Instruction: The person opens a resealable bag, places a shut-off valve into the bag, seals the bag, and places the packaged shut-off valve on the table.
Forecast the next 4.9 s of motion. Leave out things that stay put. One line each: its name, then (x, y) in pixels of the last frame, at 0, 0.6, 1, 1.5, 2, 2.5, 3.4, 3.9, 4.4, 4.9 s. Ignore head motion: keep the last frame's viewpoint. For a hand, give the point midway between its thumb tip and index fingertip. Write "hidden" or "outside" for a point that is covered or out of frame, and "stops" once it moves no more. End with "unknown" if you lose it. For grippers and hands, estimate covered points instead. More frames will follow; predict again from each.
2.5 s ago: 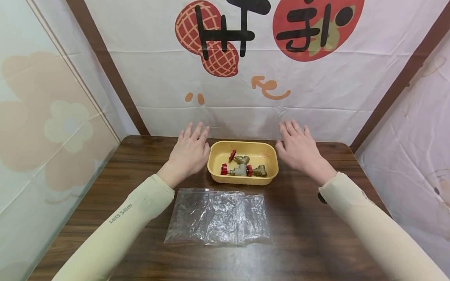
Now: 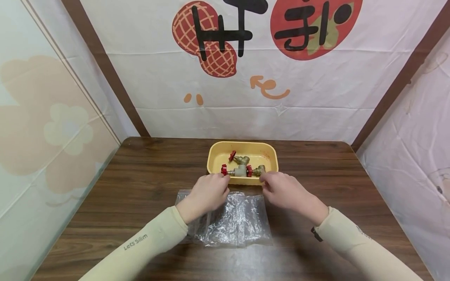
small clear resealable bag: (253, 219) (253, 219) (253, 219) (253, 219) (253, 219) (253, 219) (253, 221) (252, 222) (252, 223) (258, 227)
left hand: (216, 186) (222, 196) (223, 202) (226, 209) (226, 209) (225, 209) (228, 211) (227, 211) (228, 212) (229, 215)
right hand: (254, 186) (250, 193) (250, 198) (248, 198) (248, 199) (250, 199) stops

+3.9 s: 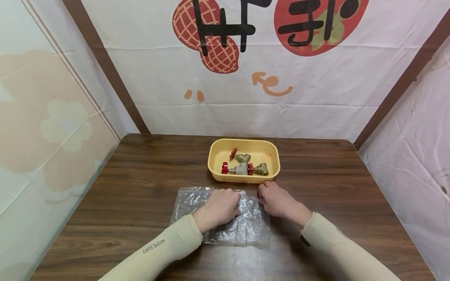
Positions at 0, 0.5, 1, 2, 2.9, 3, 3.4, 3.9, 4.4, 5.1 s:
small clear resealable bag: (253, 221) (253, 222) (260, 227) (262, 217) (259, 211) (259, 211) (260, 210) (258, 209) (257, 207) (256, 204)
left hand: (228, 210) (229, 211) (230, 214) (238, 214) (236, 202) (236, 201) (236, 199) (238, 195) (238, 193) (241, 187)
right hand: (252, 200) (250, 199) (251, 201) (252, 190) (252, 190) (252, 190) (253, 189) (252, 191) (250, 194) (249, 195)

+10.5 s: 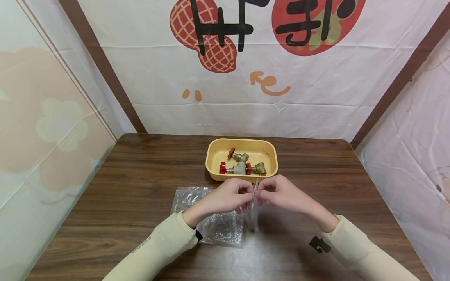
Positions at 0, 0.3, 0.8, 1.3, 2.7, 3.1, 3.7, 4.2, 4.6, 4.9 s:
small clear resealable bag: (252, 208) (251, 209) (254, 209) (252, 210) (254, 209) (253, 209) (254, 210) (254, 211) (250, 212) (257, 219)

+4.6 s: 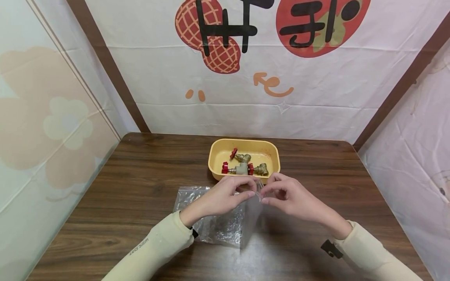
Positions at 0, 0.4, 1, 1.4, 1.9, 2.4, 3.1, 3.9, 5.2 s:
small clear resealable bag: (252, 212) (259, 219) (264, 215) (262, 211) (262, 206) (257, 206) stops
right hand: (252, 200) (252, 198) (255, 197) (258, 198) (257, 197) (254, 195) (252, 207) (253, 208) (257, 181)

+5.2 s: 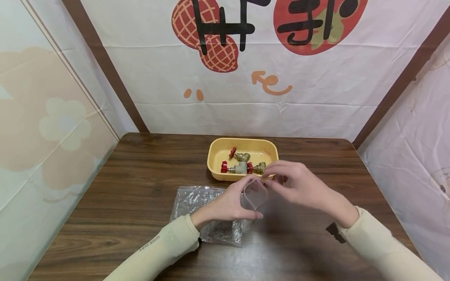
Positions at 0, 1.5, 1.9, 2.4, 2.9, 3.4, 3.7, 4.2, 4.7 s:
right hand: (255, 180) (256, 165) (254, 172) (256, 170) (255, 168) (253, 167) (254, 168) (254, 166) (255, 163)

